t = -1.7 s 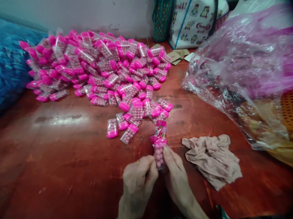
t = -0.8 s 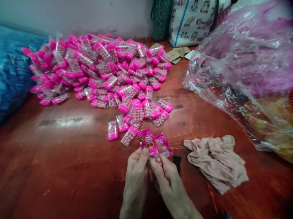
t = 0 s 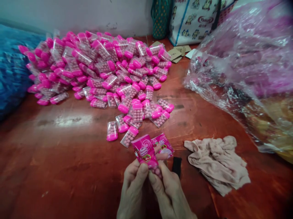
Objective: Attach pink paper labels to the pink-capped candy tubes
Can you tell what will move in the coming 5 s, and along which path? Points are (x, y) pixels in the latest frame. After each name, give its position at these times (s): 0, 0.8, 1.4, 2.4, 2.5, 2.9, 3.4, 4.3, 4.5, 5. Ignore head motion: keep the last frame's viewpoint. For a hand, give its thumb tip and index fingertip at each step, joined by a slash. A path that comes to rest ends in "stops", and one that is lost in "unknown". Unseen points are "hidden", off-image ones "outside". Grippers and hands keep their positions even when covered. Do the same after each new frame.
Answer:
pink-capped candy tube: (155, 167) (151, 212) outside (153, 206) (154, 206) (149, 202) (161, 186) (149, 210) stops
pink printed label sleeve: (145, 151) (122, 182) (136, 201) (139, 173) (139, 174) (134, 174) (128, 168) (139, 175) stops
left hand: (147, 165)/(150, 170) (133, 195)/(143, 179) outside/(158, 205) (141, 181)/(132, 163) (142, 180)/(130, 163) (134, 172)/(127, 176) (128, 166)/(121, 158) (136, 174)/(128, 170) (136, 175)/(127, 169) (137, 174)/(124, 164)
right hand: (153, 175)/(152, 158) (143, 215)/(136, 203) outside/(147, 194) (140, 197)/(140, 202) (141, 196)/(142, 204) (141, 202)/(138, 204) (153, 191)/(150, 187) (143, 185)/(148, 176) (146, 183)/(147, 177) (147, 180)/(150, 175)

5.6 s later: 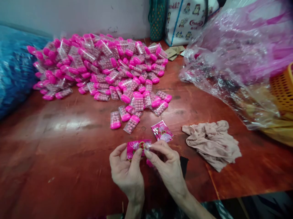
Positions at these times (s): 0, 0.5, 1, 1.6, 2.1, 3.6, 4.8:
pink printed label sleeve: (139, 148) (144, 149) (140, 149) (137, 151) (145, 157) (136, 154) (139, 155)
left hand: (139, 149)/(126, 146) (140, 149)/(140, 145) (136, 143)/(138, 145) (129, 143)/(132, 144) (140, 150)/(140, 149) (129, 151)/(132, 150) (133, 147)/(140, 144)
right hand: (147, 154)/(146, 150) (149, 153)/(153, 160) (145, 157)/(148, 161) (153, 153)/(156, 151) (163, 154)/(151, 152) (156, 172)/(158, 172) (160, 173)/(154, 163)

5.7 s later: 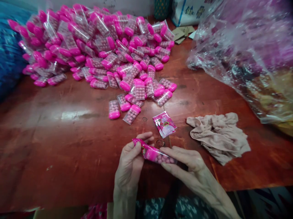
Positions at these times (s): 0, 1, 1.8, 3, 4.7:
pink-capped candy tube: (160, 156) (155, 151) (157, 149) (158, 150) hidden
pink printed label sleeve: (144, 149) (134, 142) (143, 134) (154, 143) hidden
left hand: (141, 141)/(148, 135) (141, 142)/(137, 130) (146, 138)/(156, 136) (156, 142)/(165, 144) unknown
right hand: (166, 165)/(158, 151) (158, 159)/(154, 146) (159, 157)/(156, 143) (152, 168)/(157, 165) (222, 147)/(226, 137)

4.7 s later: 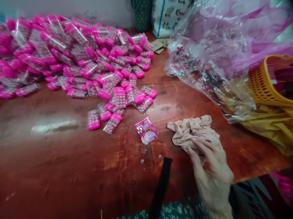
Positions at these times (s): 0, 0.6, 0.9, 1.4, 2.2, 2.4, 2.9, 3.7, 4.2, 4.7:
pink printed label sleeve: (146, 131) (146, 131) (146, 131) (146, 130) (148, 130) (158, 126) (146, 139) (143, 144) (142, 148) (142, 142)
right hand: (195, 150)/(198, 140) (209, 143)/(200, 144) (204, 147)/(202, 145) (152, 133)/(154, 132) (163, 134)/(155, 135) (168, 131)/(163, 139) (152, 144)/(149, 147) (144, 147)/(145, 158) (144, 149)/(147, 163) (144, 148)/(141, 151)

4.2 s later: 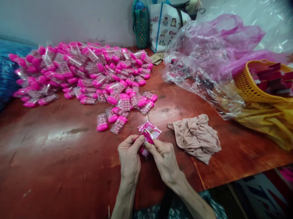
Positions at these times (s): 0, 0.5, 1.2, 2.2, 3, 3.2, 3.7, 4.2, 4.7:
pink printed label sleeve: (146, 145) (146, 140) (144, 143) (135, 147) (143, 149) (142, 145) (143, 145) (112, 154) (94, 153)
pink-capped candy tube: (119, 125) (119, 125) (119, 125) (119, 125) (119, 125) (119, 125) (119, 125) (119, 125) (119, 131)
left hand: (144, 137)/(141, 139) (144, 137)/(143, 138) (144, 141)/(140, 137) (126, 137)/(129, 140) (132, 141)/(136, 143) (138, 146)/(138, 141) (136, 147)/(137, 144) (101, 154)/(98, 152) (83, 155)/(76, 153)
right hand: (147, 143)/(151, 156) (148, 143)/(145, 146) (149, 141)/(147, 149) (141, 148)/(140, 146) (148, 143)/(144, 148) (151, 142)/(147, 145) (151, 142)/(147, 142) (138, 134)/(133, 132) (119, 135)/(117, 126)

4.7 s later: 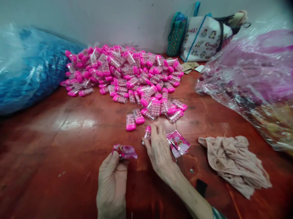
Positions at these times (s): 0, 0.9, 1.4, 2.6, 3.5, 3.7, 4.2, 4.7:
pink printed label sleeve: (125, 151) (138, 154) (147, 152) (148, 148) stops
pink-capped candy tube: (147, 134) (163, 161) (163, 154) (165, 154) (163, 156) stops
left hand: (119, 152)/(115, 149) (136, 156)/(130, 152) (142, 151)/(137, 147) (142, 150)/(138, 148) (142, 149)/(138, 146) (142, 149)/(138, 146) (144, 149)/(140, 146) (145, 149)/(141, 146)
right hand: (149, 139)/(148, 129) (168, 170)/(164, 146) (170, 160)/(163, 142) (171, 158)/(165, 142) (168, 157)/(162, 145) (169, 157)/(163, 141) (167, 156)/(162, 143) (167, 156)/(161, 144)

